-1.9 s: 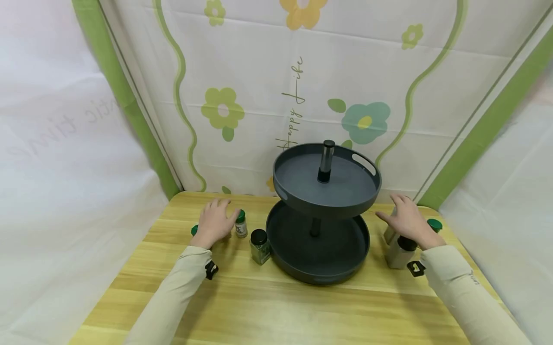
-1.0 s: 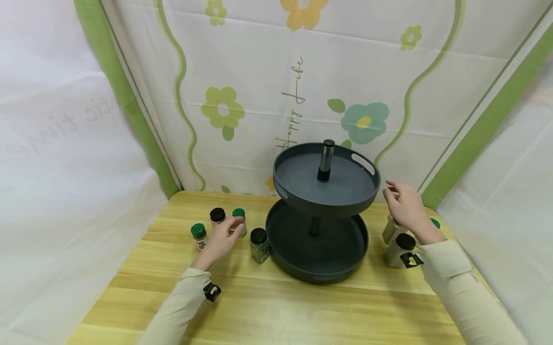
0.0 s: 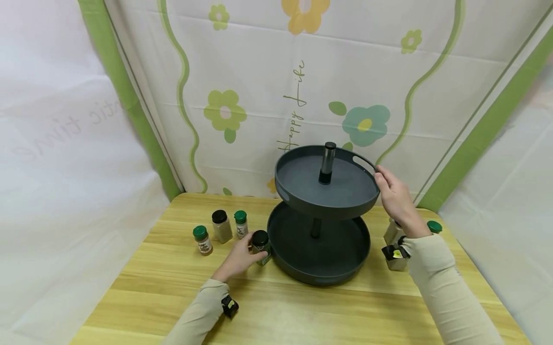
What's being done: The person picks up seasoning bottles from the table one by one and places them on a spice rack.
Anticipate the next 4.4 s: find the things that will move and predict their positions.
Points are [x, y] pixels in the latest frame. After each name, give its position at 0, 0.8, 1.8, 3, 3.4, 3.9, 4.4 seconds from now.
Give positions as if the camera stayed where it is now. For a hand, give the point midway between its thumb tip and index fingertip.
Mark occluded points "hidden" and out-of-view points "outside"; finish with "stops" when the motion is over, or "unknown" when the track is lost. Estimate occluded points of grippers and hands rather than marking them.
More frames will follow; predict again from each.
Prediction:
black-capped jar of green herbs: [261, 246] [261, 247] [255, 224] [260, 182] [268, 170] [284, 163] [294, 165]
left hand: [264, 244] [266, 247] [258, 224] [263, 175] [272, 162] [286, 159] [297, 161]

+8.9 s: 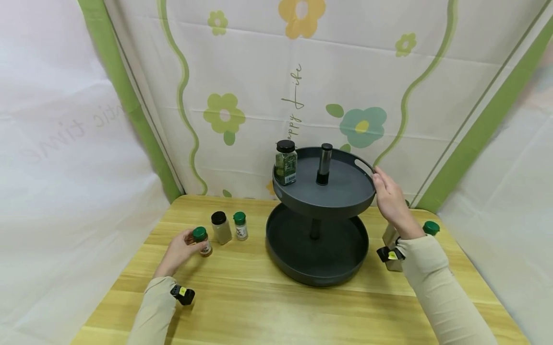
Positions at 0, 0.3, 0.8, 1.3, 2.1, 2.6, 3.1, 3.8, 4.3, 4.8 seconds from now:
green-capped bottle of red spice: [202, 241] [202, 241] [202, 241] [199, 236] [206, 208] [219, 194] [235, 185] [253, 173] [265, 167] [277, 166]
left hand: [202, 238] [204, 239] [204, 241] [202, 234] [208, 207] [223, 190] [239, 182] [259, 168] [271, 161] [283, 161]

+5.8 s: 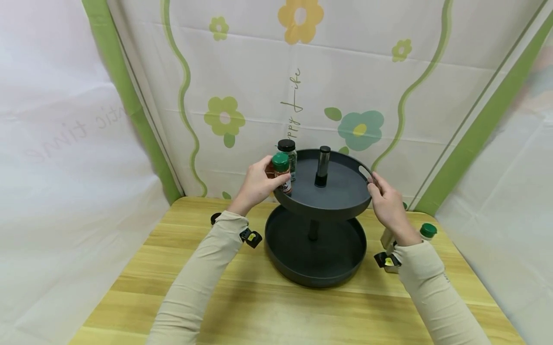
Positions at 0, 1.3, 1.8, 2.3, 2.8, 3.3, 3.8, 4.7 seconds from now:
black-capped jar of beige powder: [215, 219] [215, 219] [215, 219] [215, 219] [215, 219] [215, 219] [212, 233] [217, 240]
left hand: [287, 170] [285, 170] [282, 166] [255, 174] [229, 197] [219, 214] [218, 222] [222, 226]

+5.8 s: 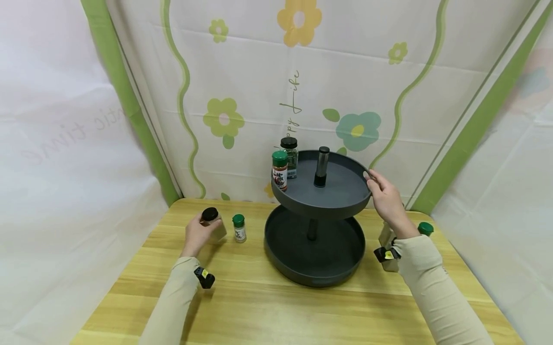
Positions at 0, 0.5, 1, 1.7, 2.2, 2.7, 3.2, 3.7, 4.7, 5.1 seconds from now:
black-capped jar of beige powder: [214, 223] [214, 218] [217, 212] [235, 212] [251, 212] [267, 202] [272, 192] [278, 184] [289, 179] [291, 183]
left hand: [215, 221] [214, 212] [218, 205] [234, 195] [247, 187] [264, 178] [273, 170] [280, 166] [290, 164] [293, 169]

